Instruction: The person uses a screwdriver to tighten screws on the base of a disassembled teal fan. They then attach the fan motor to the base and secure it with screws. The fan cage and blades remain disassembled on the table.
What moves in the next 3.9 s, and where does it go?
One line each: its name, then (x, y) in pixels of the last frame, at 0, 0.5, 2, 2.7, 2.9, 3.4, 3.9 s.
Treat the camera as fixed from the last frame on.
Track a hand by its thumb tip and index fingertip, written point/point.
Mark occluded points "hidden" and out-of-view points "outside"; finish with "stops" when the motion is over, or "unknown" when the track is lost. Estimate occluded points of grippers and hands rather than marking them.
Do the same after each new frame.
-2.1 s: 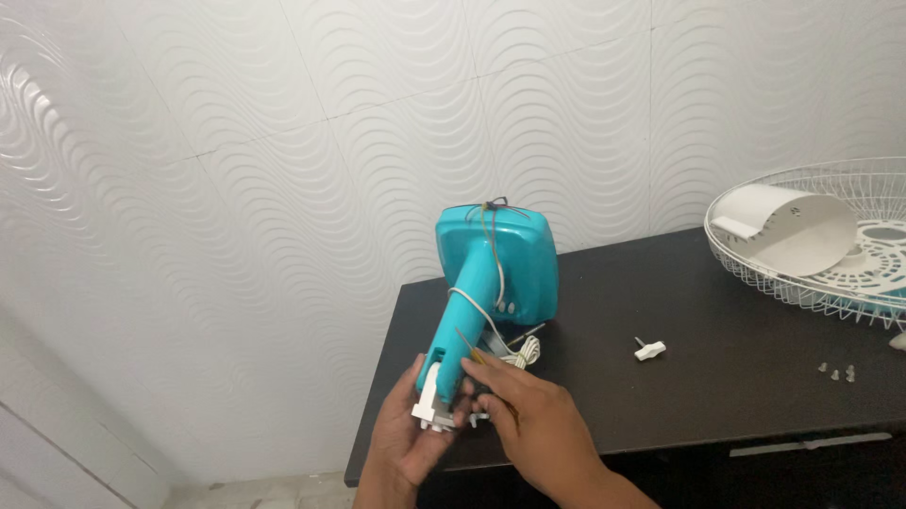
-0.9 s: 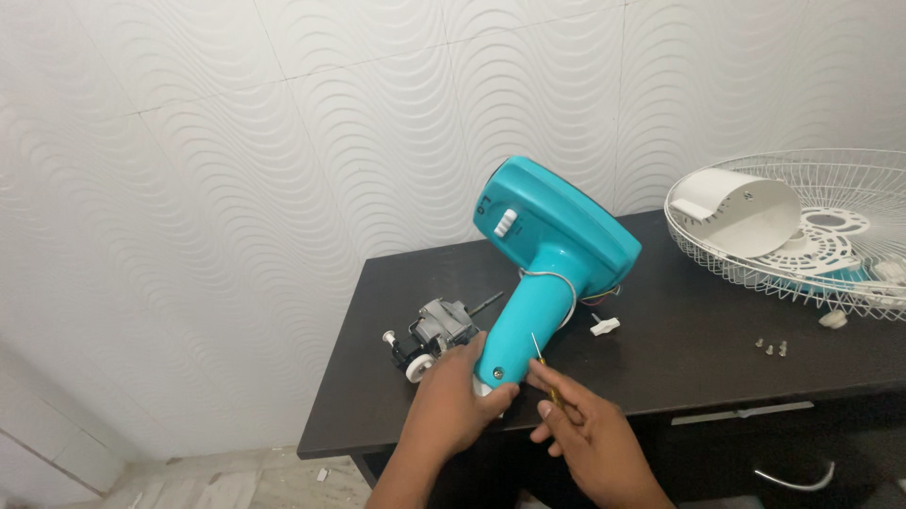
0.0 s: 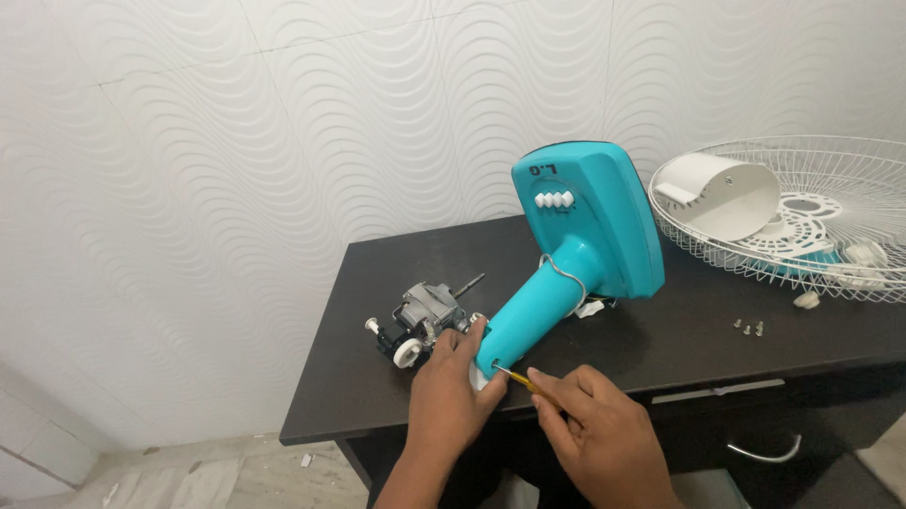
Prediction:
left hand: (504, 374)/(478, 314) (508, 374)/(478, 317) (509, 370)/(481, 320) (510, 375)/(481, 330) stops
right hand: (537, 400)/(529, 361) (540, 402)/(530, 364) (542, 383)/(547, 383) (539, 377)/(544, 403) (529, 409)/(538, 394) (529, 394)/(522, 372) (531, 377)/(523, 376)

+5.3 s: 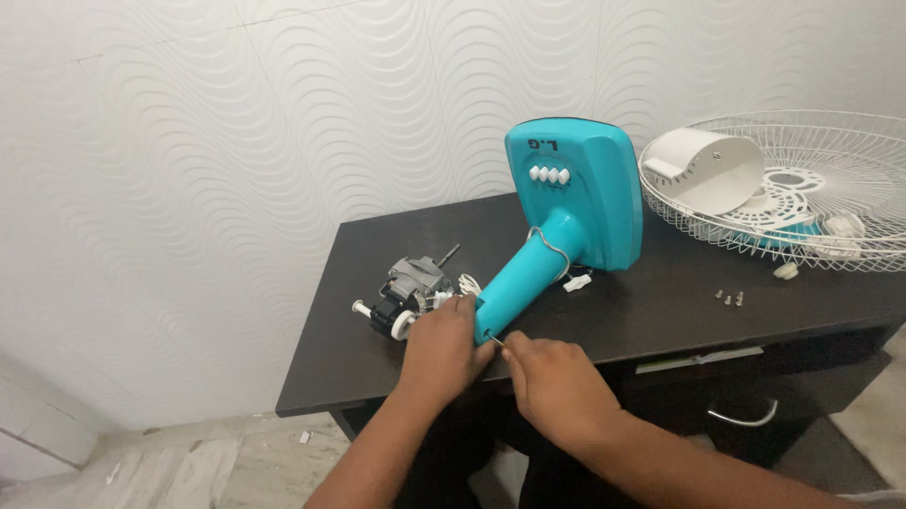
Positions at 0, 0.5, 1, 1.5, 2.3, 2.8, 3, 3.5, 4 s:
right hand: (506, 354)/(514, 355) (509, 338)/(502, 351) (528, 377)/(510, 337) (507, 344)/(513, 364) (520, 369)/(519, 350) (517, 349)/(518, 366) (519, 369)/(520, 357) (514, 345)/(505, 366) (515, 353)/(501, 364)

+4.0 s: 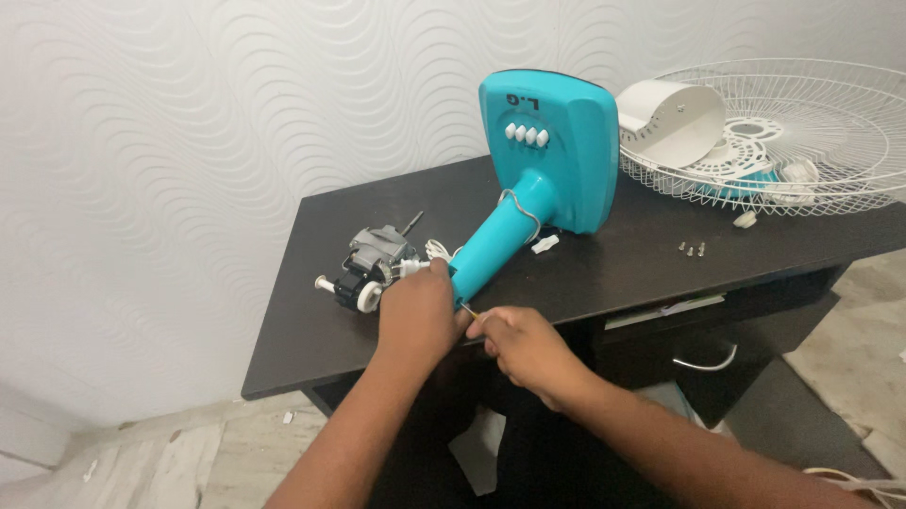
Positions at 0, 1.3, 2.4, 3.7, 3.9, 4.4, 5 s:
teal fan base with neck: (527, 198) (418, 171) (410, 178) (419, 169) (420, 168) (437, 174) (438, 177)
yellow screwdriver: (474, 314) (536, 254) stops
white wing knob screw: (545, 243) (545, 243) (545, 243) (539, 244) (517, 214) (397, 272) (385, 274)
left hand: (465, 310)/(439, 284) (373, 244)/(401, 255) (369, 239)/(411, 268) (367, 260)/(378, 250) (361, 258)/(375, 248) (354, 254)/(374, 255) (364, 255)/(383, 260)
right hand: (486, 325)/(473, 337) (455, 293)/(470, 245) (422, 329)/(413, 245) (549, 243)/(547, 235) (529, 222)/(529, 213) (414, 276)/(402, 270) (400, 276)/(392, 273)

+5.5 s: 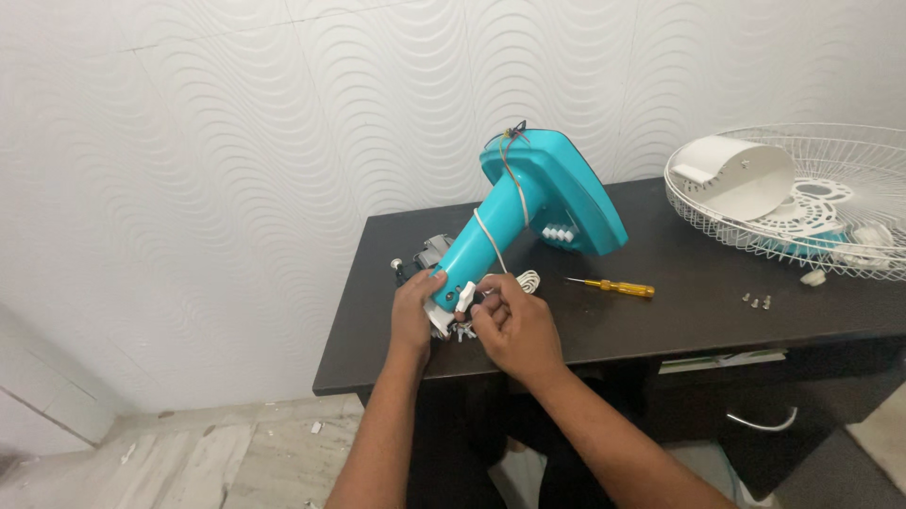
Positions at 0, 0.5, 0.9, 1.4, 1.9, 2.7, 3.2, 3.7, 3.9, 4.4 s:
left hand: (438, 274)/(453, 278) (439, 275)/(454, 277) (439, 274)/(453, 279) (444, 277)/(458, 283) (450, 277)/(463, 284) (453, 278)/(466, 280) (453, 277)/(465, 288) (453, 278)/(465, 289) (453, 278)/(468, 290) (467, 282)/(471, 288)
right hand: (476, 307)/(481, 293) (474, 318)/(480, 288) (464, 315)/(478, 304) (468, 301)/(472, 282) (477, 293)/(483, 312) (476, 295)/(485, 316) (496, 307)/(488, 283) (499, 293)/(500, 297) (486, 313)/(475, 291) (490, 289)/(491, 297)

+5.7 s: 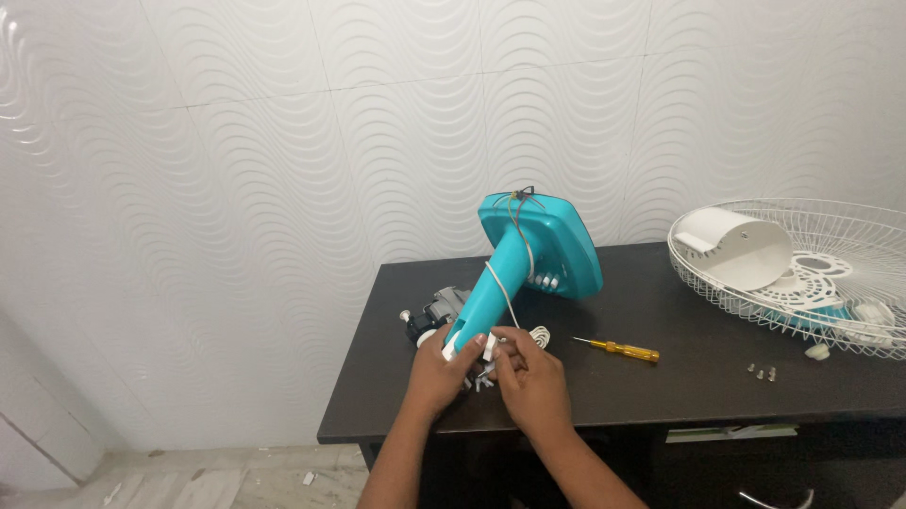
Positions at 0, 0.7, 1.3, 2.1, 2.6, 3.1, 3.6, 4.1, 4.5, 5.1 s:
left hand: (482, 337)/(478, 344) (460, 324)/(471, 333) (467, 329)/(472, 342) (466, 327)/(474, 335) (466, 329)/(472, 332) (465, 326)/(474, 331) (469, 330)/(476, 334) (472, 330)/(475, 326) stops
right hand: (494, 350)/(492, 333) (478, 371)/(497, 338) (491, 354)/(483, 379) (484, 350)/(494, 337) (490, 361)/(493, 339) (490, 352)/(499, 341) (492, 353)/(500, 351) (504, 353)/(498, 338) (489, 351)/(488, 360) (493, 363)/(491, 337)

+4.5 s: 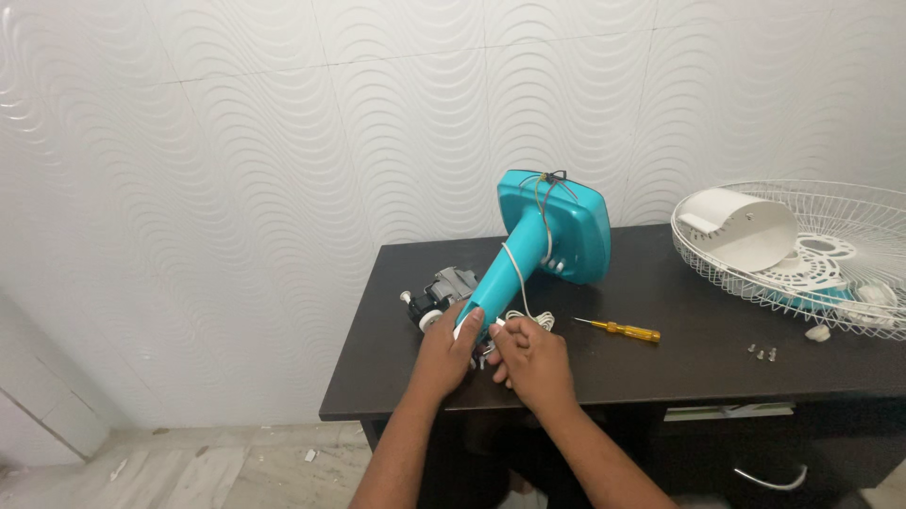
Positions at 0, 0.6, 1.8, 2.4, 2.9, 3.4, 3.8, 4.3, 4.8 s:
right hand: (493, 330)/(493, 339) (498, 342)/(496, 316) (513, 322)/(515, 319) (491, 325)/(491, 352) (502, 321)/(506, 320) (492, 331)/(498, 331) (510, 314)/(502, 344) (493, 341)/(506, 314) (510, 309)/(499, 348)

